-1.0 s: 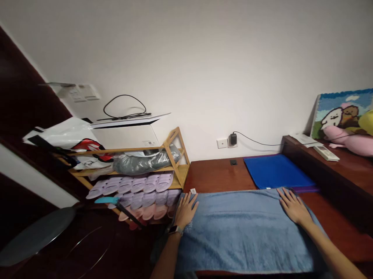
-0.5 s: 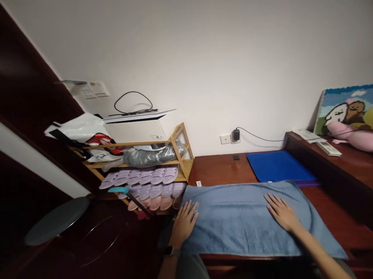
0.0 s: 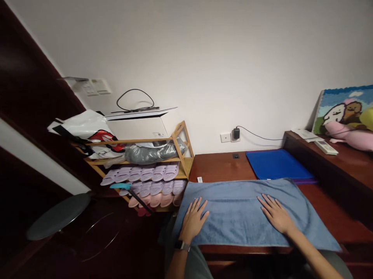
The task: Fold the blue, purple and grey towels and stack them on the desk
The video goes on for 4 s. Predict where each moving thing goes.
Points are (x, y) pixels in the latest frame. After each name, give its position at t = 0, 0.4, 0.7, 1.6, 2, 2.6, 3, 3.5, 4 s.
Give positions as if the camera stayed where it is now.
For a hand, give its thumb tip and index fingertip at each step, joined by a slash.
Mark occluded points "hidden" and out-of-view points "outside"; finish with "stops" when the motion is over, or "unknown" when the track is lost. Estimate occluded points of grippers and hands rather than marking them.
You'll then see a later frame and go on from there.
left hand: (207, 213)/(207, 202) (212, 222)/(212, 206) (209, 217)/(210, 205) (196, 207)/(196, 198) (190, 202)/(191, 196) (196, 186)/(197, 181) (196, 186)/(197, 181) (208, 193)/(210, 186) (197, 192)/(198, 186)
right hand: (261, 209)/(258, 198) (252, 220)/(247, 206) (255, 216)/(250, 205) (300, 219)/(297, 207) unknown

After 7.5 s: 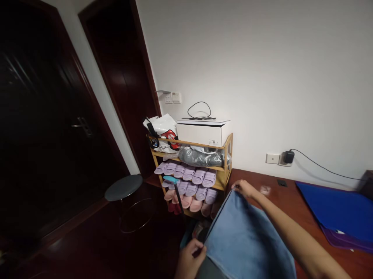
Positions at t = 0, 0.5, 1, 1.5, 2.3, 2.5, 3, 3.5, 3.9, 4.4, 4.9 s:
grey-blue towel: (245, 240) (285, 221) outside (284, 239) (282, 239) stops
left hand: (207, 244)/(203, 252) (211, 178)/(210, 178) (232, 171)/(226, 169) (238, 191)/(240, 190) (249, 222)/(243, 217) (258, 217)/(258, 211) (258, 219)/(254, 206) (258, 209)/(257, 199) (249, 205)/(248, 196) (276, 213)/(275, 206) (253, 204)/(250, 195)
right hand: (235, 190)/(232, 190) (320, 183)/(308, 177) outside (289, 191)/(284, 188) (292, 222)/(286, 210) (291, 223)/(293, 213) (291, 215)/(289, 206) (291, 218)/(291, 208) stops

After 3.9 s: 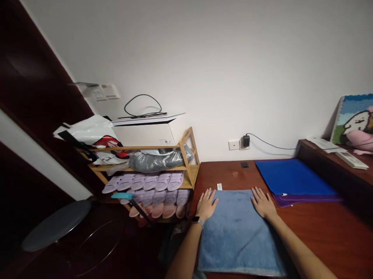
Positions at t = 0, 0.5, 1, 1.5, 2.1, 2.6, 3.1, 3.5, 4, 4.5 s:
left hand: (217, 199)/(215, 190) (240, 200)/(238, 193) (220, 197)/(218, 188) (226, 199)/(225, 189) (218, 218)/(218, 205) (239, 243)/(237, 224) (241, 245)/(242, 225) (233, 243)/(230, 224) (264, 232)/(260, 215) (217, 221)/(213, 209)
right hand: (252, 198)/(253, 189) (252, 200)/(253, 191) (252, 199)/(253, 190) (255, 202)/(257, 192) (256, 214)/(254, 202) (262, 236)/(261, 220) (267, 242)/(267, 224) (268, 244)/(267, 226) (264, 227)/(262, 214) (265, 228)/(263, 215)

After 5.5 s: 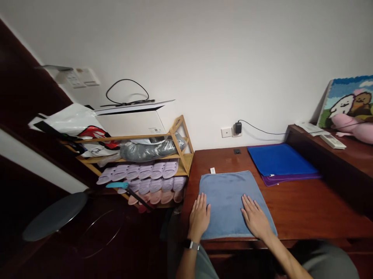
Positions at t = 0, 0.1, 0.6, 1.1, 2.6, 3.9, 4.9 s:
left hand: (209, 206)/(207, 195) (208, 206)/(206, 195) (215, 201)/(215, 189) (218, 183)/(216, 174) (240, 206)/(240, 194) (216, 200)/(217, 190) (206, 185)/(210, 179)
right hand: (242, 210)/(241, 199) (242, 207)/(241, 197) (243, 182)/(245, 175) (243, 182)/(244, 175) (246, 202)/(246, 191) unknown

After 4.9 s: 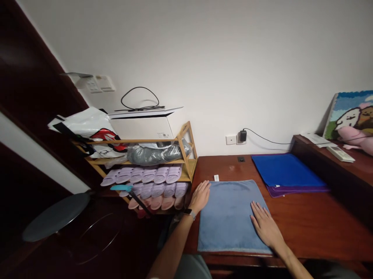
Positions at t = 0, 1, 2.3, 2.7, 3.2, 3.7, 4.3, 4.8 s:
grey-blue towel: (231, 213) (235, 220) (319, 242) (294, 174) (282, 165) (280, 167) (280, 167) (283, 165)
left hand: (211, 191)/(214, 185) (195, 255)/(209, 248) (247, 192)/(243, 192) (260, 145)/(257, 147) (264, 166)/(260, 169) (263, 165)/(261, 168) (253, 148)/(253, 146) (281, 178)/(277, 169)
right hand: (251, 216)/(250, 203) (279, 269)/(267, 252) unknown

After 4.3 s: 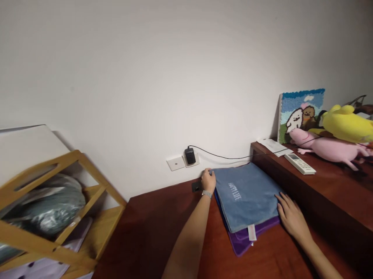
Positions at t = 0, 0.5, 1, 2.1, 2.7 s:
grey-blue towel: (247, 195) (248, 195) (247, 199) outside outside
purple towel: (248, 238) (248, 238) (264, 244) outside hidden
left hand: (212, 173)/(211, 170) (248, 220)/(242, 202) (250, 247)/(242, 225) outside outside
right hand: (278, 205)/(275, 195) (278, 205)/(273, 194) (278, 207)/(280, 201) unknown

